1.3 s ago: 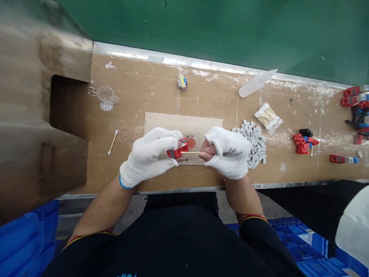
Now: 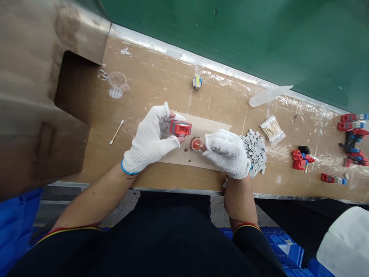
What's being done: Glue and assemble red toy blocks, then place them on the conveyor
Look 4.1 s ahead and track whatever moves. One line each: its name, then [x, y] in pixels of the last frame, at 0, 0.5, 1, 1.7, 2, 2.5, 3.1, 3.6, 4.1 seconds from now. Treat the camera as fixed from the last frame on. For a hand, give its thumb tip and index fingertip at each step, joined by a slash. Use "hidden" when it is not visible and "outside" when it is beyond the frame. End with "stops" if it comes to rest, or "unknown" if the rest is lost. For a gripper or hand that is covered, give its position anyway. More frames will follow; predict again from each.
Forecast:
red toy block: [181, 129] [189, 140] [191, 147] [192, 147] [191, 148] [190, 148] [187, 147] stops
cotton swab glue applicator: [202, 145] [217, 147] [204, 150] [204, 151] [204, 150] [204, 150] [205, 148] [204, 148] [203, 153]
left hand: [181, 138]/[176, 120] [189, 148]/[187, 133] [194, 154]/[193, 142] [193, 156]/[193, 143] [193, 156]/[194, 144] [193, 156]/[189, 145] [193, 154]/[187, 146] [193, 155]/[185, 147] [188, 155]/[187, 150]
right hand: [199, 144]/[207, 154] [219, 147]/[225, 157] [203, 149]/[210, 159] [202, 149]/[203, 157] [203, 147]/[202, 160] [202, 147]/[207, 164] [211, 145]/[212, 161] [200, 148]/[211, 161] [202, 151]/[209, 161]

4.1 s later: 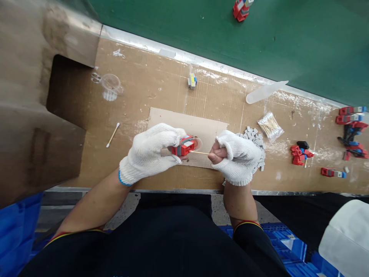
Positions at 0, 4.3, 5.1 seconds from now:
red toy block: [183, 146] [185, 155] [187, 157]
cotton swab glue applicator: [199, 152] [208, 155] [204, 156]
left hand: [185, 155]/[184, 150] [192, 165]/[181, 156] [193, 168]/[185, 159]
right hand: [199, 151]/[206, 161] [207, 153]/[216, 163] [202, 153]/[209, 163]

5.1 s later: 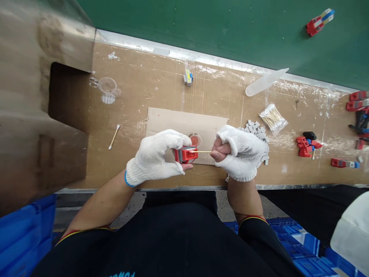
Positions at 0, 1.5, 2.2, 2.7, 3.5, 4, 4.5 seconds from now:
red toy block: [186, 155] hidden [152, 113] [145, 111] [184, 176] [188, 179] [211, 231]
cotton swab glue applicator: [202, 152] [203, 146] [190, 146] stops
grey, yellow and blue toy block: [188, 77] [188, 77] [188, 77] [191, 77] [202, 226] [184, 216] outside
right hand: [200, 149]/[208, 158] [208, 148]/[216, 156] [222, 100]/[218, 95] [199, 89]/[196, 84] [193, 194]/[208, 188] [188, 195]/[194, 195] [244, 238]/[198, 208]

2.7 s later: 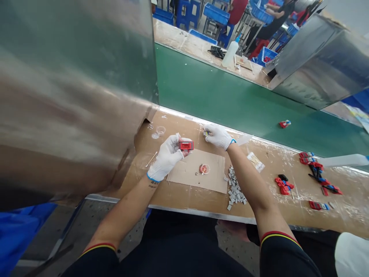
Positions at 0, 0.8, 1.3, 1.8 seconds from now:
red toy block: [186, 145] [207, 179] [207, 185] [224, 215]
grey, yellow and blue toy block: [205, 132] [222, 192] [212, 193] [229, 217]
left hand: [192, 153]/[180, 143] [205, 194]/[203, 177] [211, 206]/[207, 192] unknown
right hand: [207, 138]/[206, 135] [210, 196]/[222, 182] [205, 200]/[214, 187] [243, 211]/[214, 206]

